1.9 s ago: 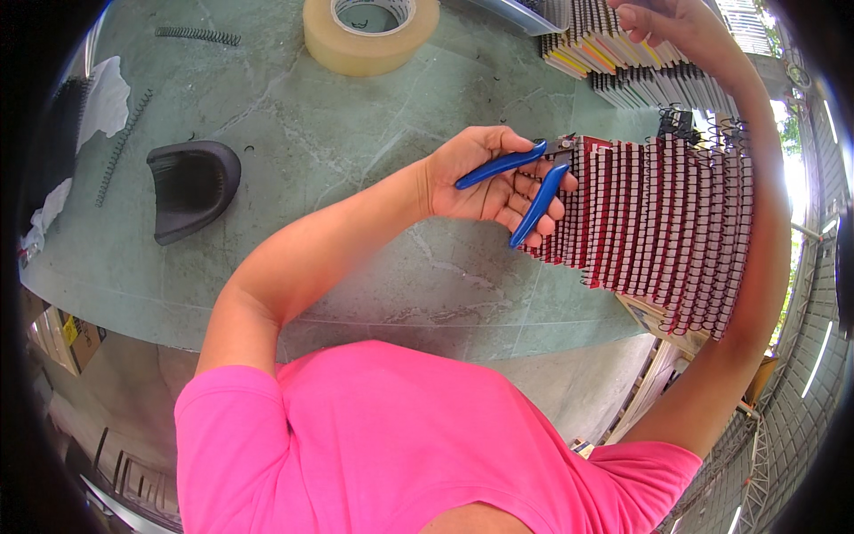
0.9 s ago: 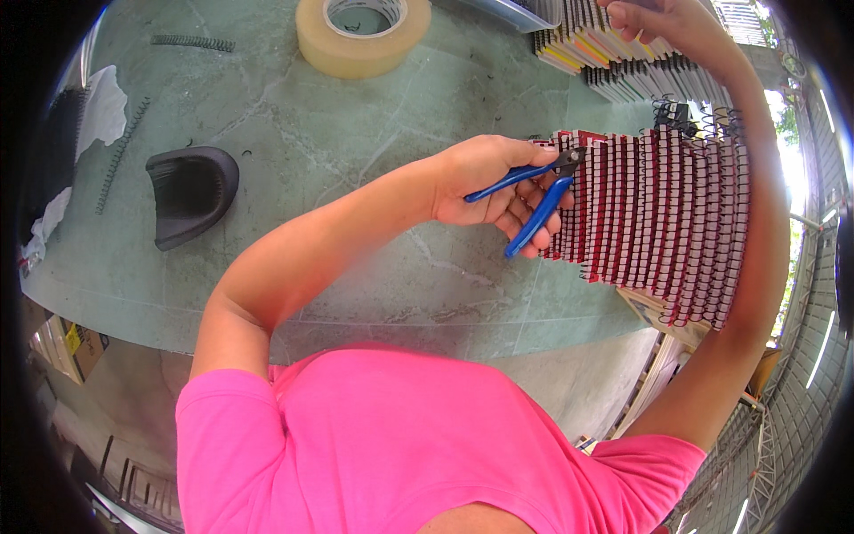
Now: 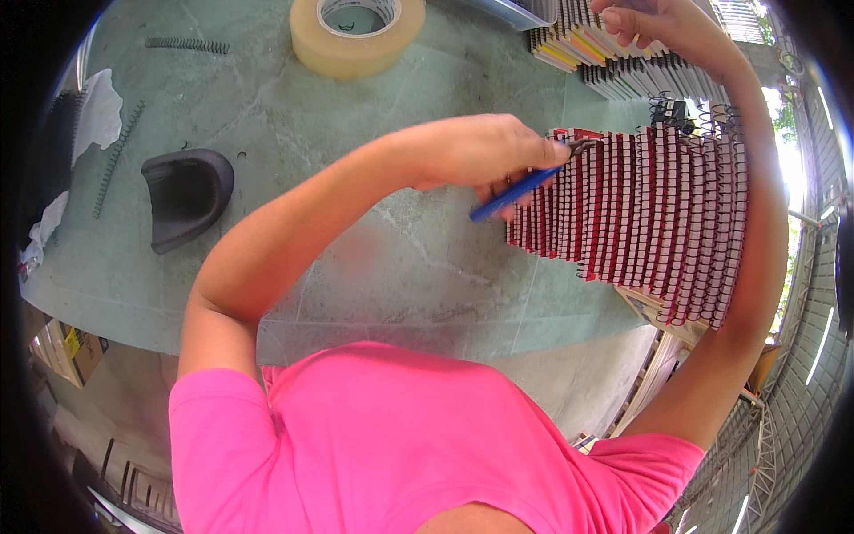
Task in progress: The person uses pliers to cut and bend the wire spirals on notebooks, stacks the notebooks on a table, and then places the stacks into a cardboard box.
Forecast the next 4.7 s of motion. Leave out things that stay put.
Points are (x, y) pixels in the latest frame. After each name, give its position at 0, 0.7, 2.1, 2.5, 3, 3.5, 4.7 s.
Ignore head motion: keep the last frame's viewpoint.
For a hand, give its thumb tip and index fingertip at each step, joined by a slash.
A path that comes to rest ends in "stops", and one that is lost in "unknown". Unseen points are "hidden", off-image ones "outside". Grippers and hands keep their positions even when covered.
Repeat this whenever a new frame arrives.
blue-handled pliers: (540, 174) (569, 143) (583, 176) (581, 173) (579, 169) (576, 168) (735, 325)
left hand: (568, 154)/(541, 191) (569, 150)/(538, 163) (601, 150)/(578, 194) (590, 140)/(591, 201) (588, 133)/(594, 200) (586, 133)/(583, 190) (705, 309)/(730, 284)
right hand: (609, 16)/(602, 7) (604, 12)/(599, 7) (602, 15)/(599, 11) (604, 18)/(596, 14) (605, 19)/(595, 14) (602, 28)/(589, 24) outside

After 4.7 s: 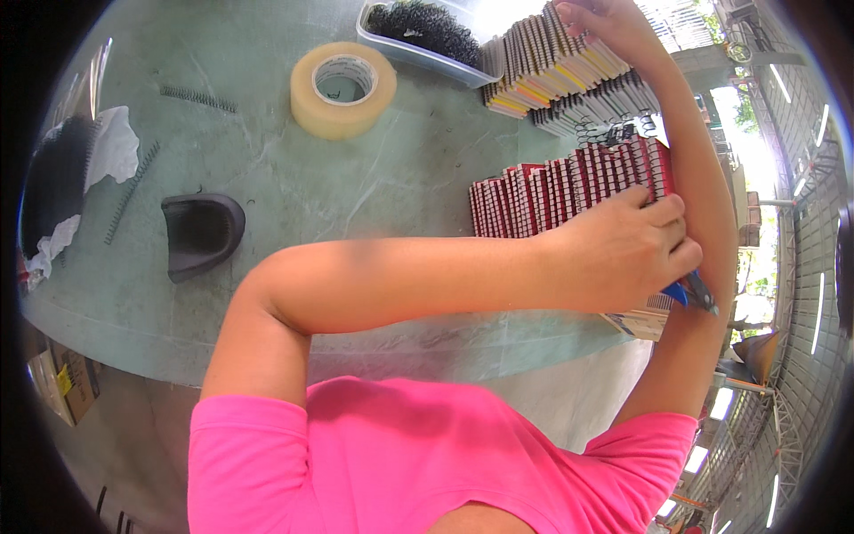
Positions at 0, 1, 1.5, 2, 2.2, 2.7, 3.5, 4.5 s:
blue-handled pliers: (687, 290) (500, 151) (522, 141) (531, 139) (537, 144) (535, 143) (547, 157) (562, 155)
left hand: (655, 285)/(671, 256) (518, 178)/(499, 149) (526, 166)/(517, 126) (514, 160)/(517, 127) (524, 165)/(525, 128) (528, 166)/(518, 134) (536, 177)/(534, 147) (547, 176)/(550, 137)
right hand: (568, 20)/(562, 14) (619, 120)/(610, 103) (580, 84)/(569, 106) (601, 120)/(573, 125) (605, 119)/(576, 125) (593, 123)/(578, 139) (597, 107)/(584, 140) (590, 121)/(586, 142)

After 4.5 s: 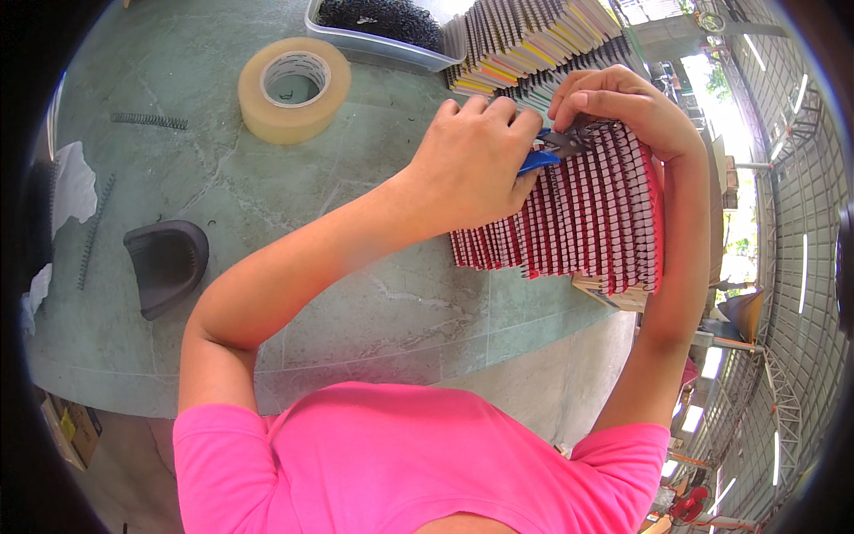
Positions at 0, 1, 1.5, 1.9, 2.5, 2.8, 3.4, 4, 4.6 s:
blue-handled pliers: (544, 150) (550, 133) (551, 134) (402, 222) (354, 234) (354, 234) (354, 234) (363, 229) (370, 228)
short black wire coil offcut: hidden hidden (270, 153) (270, 153) (270, 153) (320, 130) (467, 88) (614, 102) hidden
left hand: (526, 168)/(528, 126) (529, 150)/(531, 108) (522, 145)/(521, 117) (386, 237)/(376, 211) (349, 183)/(361, 170) (268, 170)/(281, 153) (449, 42)/(483, 63) (323, 258)/(346, 194) (321, 236)/(348, 206)
right hand: (573, 109)/(567, 131) (577, 87)/(568, 118) (574, 98)/(559, 111) (573, 127)/(555, 126) (601, 61)/(590, 52) (584, 73)/(574, 67) (557, 78)/(543, 59) (603, 118)/(567, 89) (692, 66)/(667, 56)

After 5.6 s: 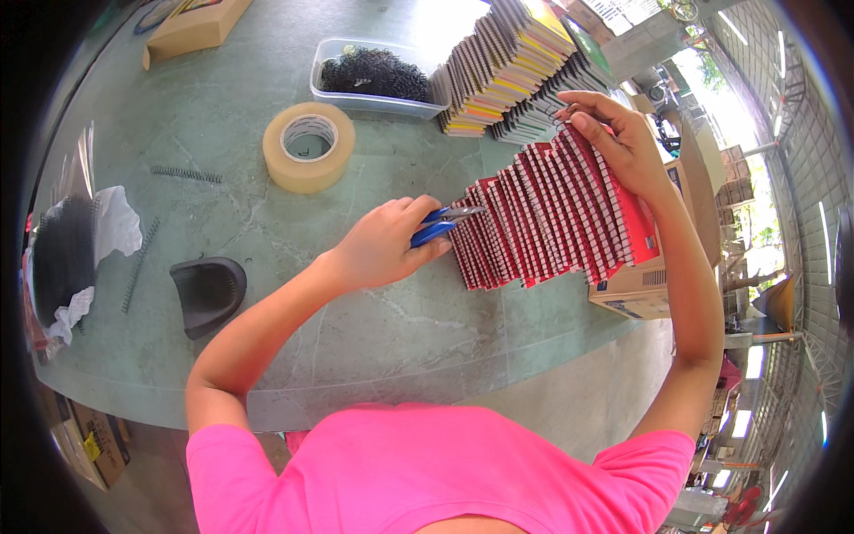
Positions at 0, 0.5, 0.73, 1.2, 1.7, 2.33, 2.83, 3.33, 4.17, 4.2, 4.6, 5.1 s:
blue-handled pliers: (438, 223) (513, 141) (511, 137) (520, 139) (510, 141) (526, 137) (532, 140) (437, 200) (482, 206) (484, 203) (487, 190) (494, 198)
left hand: (439, 251)/(433, 217) (512, 166)/(503, 121) (505, 162)/(500, 118) (507, 160)/(507, 117) (498, 158)/(499, 124) (509, 162)/(508, 119) (516, 156)/(520, 122) (464, 226)/(451, 203) (487, 184)/(509, 213) (490, 181)/(513, 210) (487, 166)/(519, 200) (500, 164)/(515, 205)
right hand: (574, 117)/(561, 99) (550, 115)/(529, 99) (564, 122)/(539, 100) (578, 150)/(542, 109) (592, 112)/(551, 113) (589, 95)/(546, 111) (580, 100)/(543, 113) (550, 88)/(527, 73) (573, 165)/(569, 139) stops

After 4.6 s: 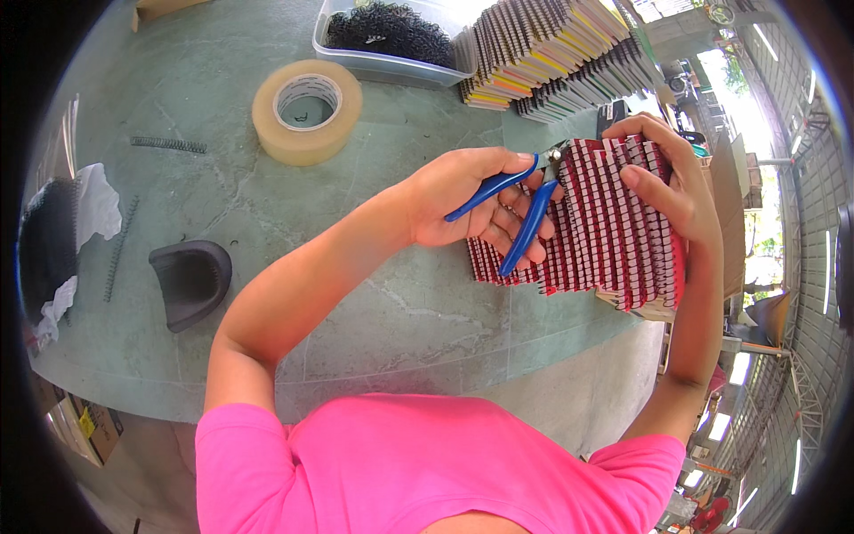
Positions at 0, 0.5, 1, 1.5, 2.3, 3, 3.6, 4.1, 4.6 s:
blue-handled pliers: (526, 191) (533, 201) (538, 192) (547, 216) (560, 209) (572, 177) (571, 194) (573, 193) (603, 199)
left hand: (522, 155)/(551, 197) (539, 156)/(545, 202) (533, 149)/(563, 204) (554, 178)/(552, 231) (560, 169)/(573, 225) (579, 190)/(546, 174) (571, 148)/(586, 210) (578, 165)/(567, 200) (598, 147)/(614, 220)
right hand: (627, 177)/(618, 142) (624, 175)/(616, 141) (627, 177)/(618, 143) (625, 176)/(617, 145) (647, 143)/(613, 145) (652, 149)/(620, 149) (644, 142)/(615, 138) (650, 145)/(631, 130) (653, 143)/(642, 139)

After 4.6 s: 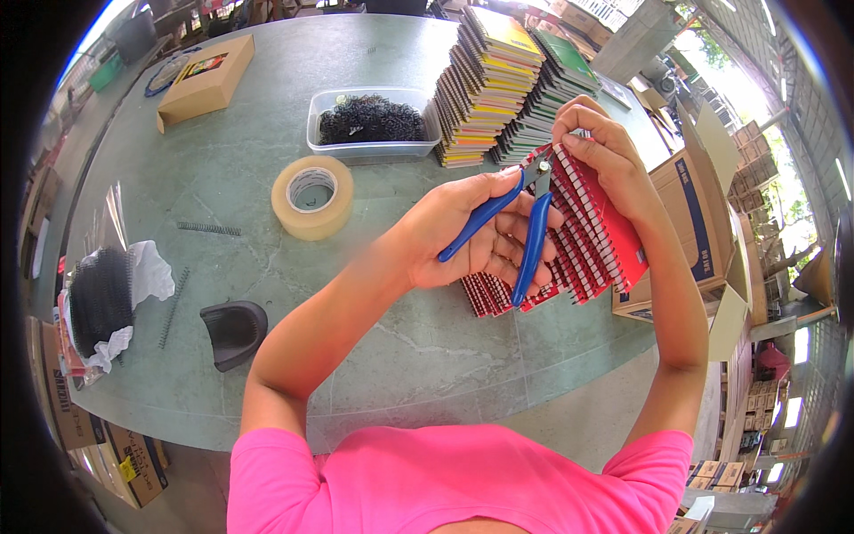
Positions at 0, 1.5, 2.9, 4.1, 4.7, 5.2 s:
blue-handled pliers: (520, 207) (397, 340) stops
stack of red spiral notebooks: (571, 238) (547, 234) (400, 113) (438, 94) stops
clear plastic tub of black wire offcuts: (374, 123) (352, 115) (223, 147) stops
large open cardboard box: (689, 230) (689, 230) (689, 230) (689, 230) (689, 230) (719, 340)
left hand: (507, 166)/(553, 224) (352, 147)/(349, 138) (392, 211)/(372, 170) (400, 182)/(415, 189) (262, 112)/(259, 95) (626, 323)/(644, 320)
right hand: (567, 142)/(563, 144) (502, 328)/(512, 294) (385, 210)/(401, 180) (398, 203)/(398, 179) (577, 295)/(582, 288) (715, 305)/(732, 292)

